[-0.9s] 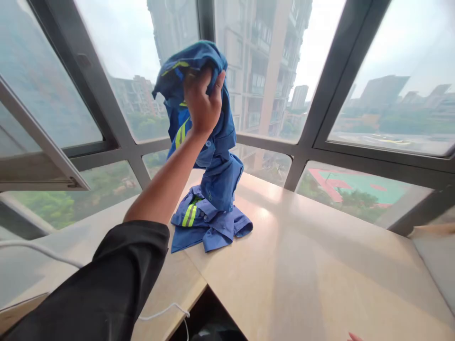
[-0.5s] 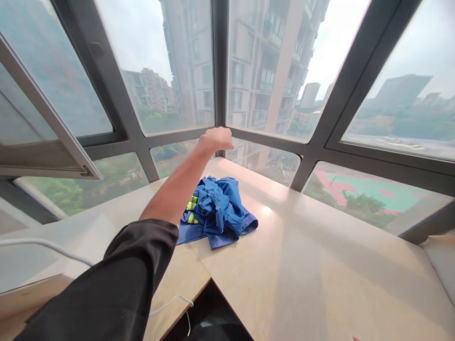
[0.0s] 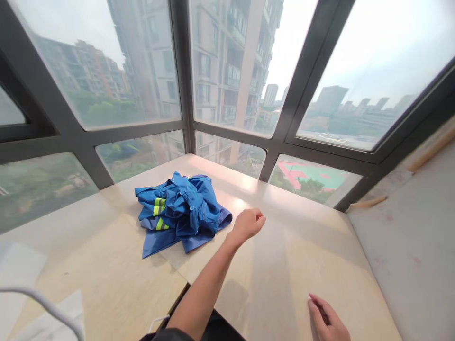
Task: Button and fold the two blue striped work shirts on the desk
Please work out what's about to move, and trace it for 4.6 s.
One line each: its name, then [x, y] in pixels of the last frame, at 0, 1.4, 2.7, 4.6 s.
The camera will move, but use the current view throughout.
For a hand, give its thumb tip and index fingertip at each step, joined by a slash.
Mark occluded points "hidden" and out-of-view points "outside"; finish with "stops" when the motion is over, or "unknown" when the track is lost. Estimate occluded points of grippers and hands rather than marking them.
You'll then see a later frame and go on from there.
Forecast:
left hand: [264, 218]/[263, 221] [268, 272]/[271, 277] [267, 268]/[270, 273] [263, 272]/[268, 275]

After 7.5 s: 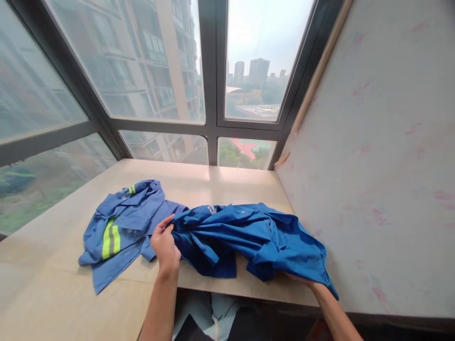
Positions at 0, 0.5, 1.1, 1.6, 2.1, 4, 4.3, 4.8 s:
bright blue striped work shirt: [245, 239] [246, 242] [241, 244] [242, 245] [243, 220] [230, 239] [226, 241] [227, 228]
left hand: [174, 223]/[171, 217] [205, 235]/[199, 224] [212, 223]/[202, 215] [202, 212]/[201, 209] [185, 172]/[180, 165] unknown
right hand: [277, 273]/[275, 259] [283, 229]/[278, 224] [279, 226]/[278, 223] [280, 226]/[276, 222] [285, 182]/[285, 180] [267, 251]/[261, 227] [252, 247]/[245, 225] [252, 223]/[249, 210]

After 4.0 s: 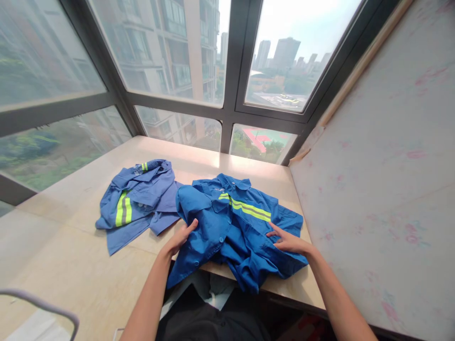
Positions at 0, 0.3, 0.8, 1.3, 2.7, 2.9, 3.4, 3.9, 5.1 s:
bright blue striped work shirt: [235, 227] [232, 229] [233, 216] [235, 207] [224, 217] [226, 216] [230, 216] [229, 210] [228, 205]
right hand: [271, 246]/[267, 221] [256, 239]/[251, 216] [258, 216]/[256, 203] [257, 202]/[258, 192] [259, 217]/[258, 214] [259, 224]/[258, 218] [268, 250]/[268, 251] [269, 232]/[272, 234] [261, 223]/[263, 219]

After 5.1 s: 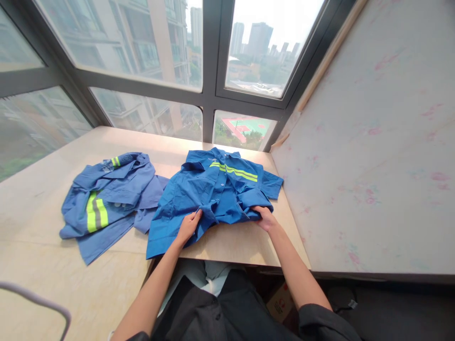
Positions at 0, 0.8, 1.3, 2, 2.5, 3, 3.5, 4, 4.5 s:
bright blue striped work shirt: [217, 194] [219, 204] [218, 209] [215, 210] [212, 209] [215, 206] [220, 213] stops
right hand: [250, 207]/[251, 203] [252, 246]/[252, 244] [262, 254]/[258, 250] [288, 232]/[293, 226] [238, 264]/[240, 272] [225, 225]/[227, 212] [238, 227]/[236, 214] [239, 205]/[238, 195] [239, 208]/[238, 197]

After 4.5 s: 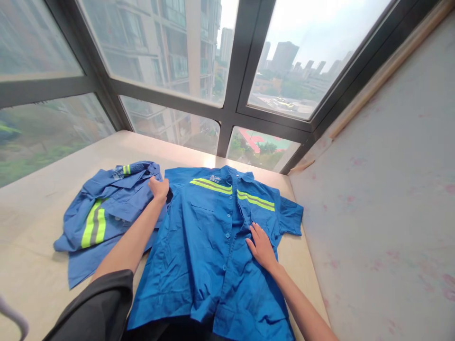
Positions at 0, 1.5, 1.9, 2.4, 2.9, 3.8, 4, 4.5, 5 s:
bright blue striped work shirt: [222, 244] [228, 230] [228, 230] [228, 231] [229, 230] [229, 232] [229, 233] [227, 235] [225, 236]
right hand: [248, 240]/[248, 226] [250, 223]/[253, 214] [253, 222]/[260, 213] [253, 223]/[260, 215] [253, 223]/[260, 215] [254, 224]/[260, 216] [254, 223]/[260, 216] [255, 225]/[260, 216] [231, 281]/[228, 253]

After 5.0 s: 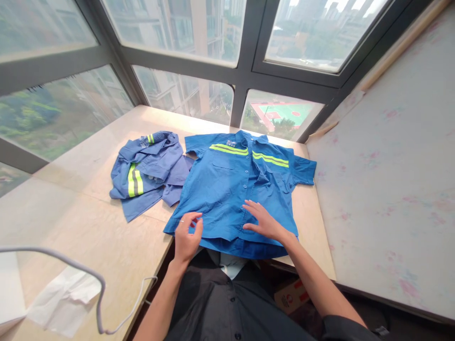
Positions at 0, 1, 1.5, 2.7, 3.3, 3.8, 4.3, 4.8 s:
left hand: [200, 222]/[201, 218] [232, 228]/[232, 232] [243, 235]/[241, 239] [242, 233]/[241, 239] [242, 234]/[241, 238] [241, 234]/[242, 235] [242, 230]/[243, 232] [244, 227]/[245, 229]
right hand: [246, 224]/[243, 205] [260, 225]/[255, 225] [251, 231]/[249, 226] [247, 229]/[241, 228] [245, 229]/[243, 227] [246, 230]/[243, 230] [245, 234]/[242, 230] [249, 224]/[246, 227]

